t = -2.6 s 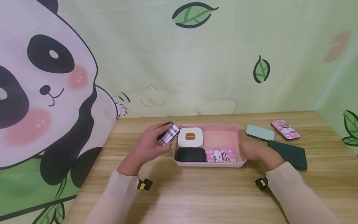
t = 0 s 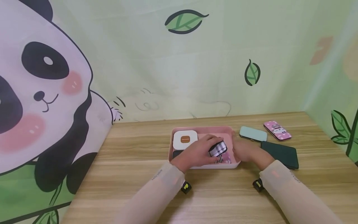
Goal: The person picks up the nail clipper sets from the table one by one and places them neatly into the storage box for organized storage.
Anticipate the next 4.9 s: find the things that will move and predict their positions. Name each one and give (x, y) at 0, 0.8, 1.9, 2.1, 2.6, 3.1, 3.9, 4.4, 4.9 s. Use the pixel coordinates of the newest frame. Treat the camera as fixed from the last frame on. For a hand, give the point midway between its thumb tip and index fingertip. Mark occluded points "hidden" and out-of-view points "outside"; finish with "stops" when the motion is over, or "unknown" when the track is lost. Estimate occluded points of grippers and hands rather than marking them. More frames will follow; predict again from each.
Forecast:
black and white plaid nail clipper case: (216, 149) (220, 155) (220, 156) (221, 156) (220, 157) (220, 157) (215, 156) stops
left hand: (216, 146) (217, 150) (215, 149) (215, 149) (215, 149) (214, 149) (203, 134) (193, 127) (189, 126)

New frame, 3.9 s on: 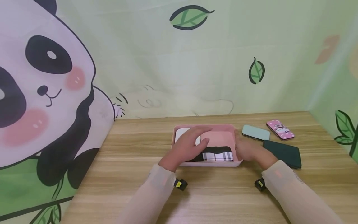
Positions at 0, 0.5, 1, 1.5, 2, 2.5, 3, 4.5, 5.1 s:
left hand: (206, 132) (196, 124) (192, 124) (187, 123) (187, 123) (188, 124) (189, 125) (192, 131) (191, 128)
right hand: (228, 134) (228, 134) (228, 134) (227, 135) (228, 134) (225, 124) (230, 117) (230, 130) unknown

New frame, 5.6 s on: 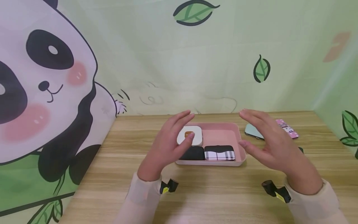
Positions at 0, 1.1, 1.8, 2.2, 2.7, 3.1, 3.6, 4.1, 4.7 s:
right hand: (234, 127) (235, 126) (235, 125) (237, 122) (237, 119) (242, 118) (247, 120) (253, 122) (260, 126)

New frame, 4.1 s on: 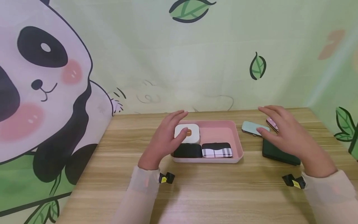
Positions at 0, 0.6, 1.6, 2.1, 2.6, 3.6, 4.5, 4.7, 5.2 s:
dark green nail clipper case: (281, 151) (281, 151) (281, 151) (281, 151) (281, 151) (281, 151) (278, 149) (278, 148) (276, 145)
right hand: (250, 119) (256, 123) (264, 133) (262, 139) (260, 142) (261, 147) (259, 146) (260, 145) (258, 142)

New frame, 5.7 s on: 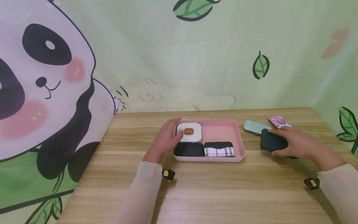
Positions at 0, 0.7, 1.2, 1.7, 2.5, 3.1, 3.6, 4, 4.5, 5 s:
dark green nail clipper case: (280, 143) (278, 143) (277, 142) (270, 136) (252, 126) (239, 124) (231, 122) (227, 124) (224, 126) (222, 127)
right hand: (260, 140) (259, 140) (258, 139) (253, 134) (236, 127) (226, 124) (218, 123) (215, 125) (212, 127) (210, 128)

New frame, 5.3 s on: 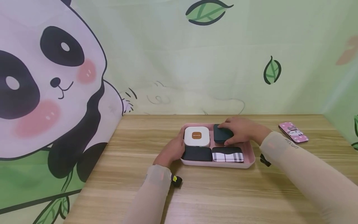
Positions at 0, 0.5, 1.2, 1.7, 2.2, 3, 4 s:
left hand: (182, 130) (182, 130) (182, 130) (182, 130) (182, 130) (184, 130) (186, 117)
right hand: (216, 134) (216, 136) (215, 136) (213, 137) (213, 135) (217, 125) (230, 114)

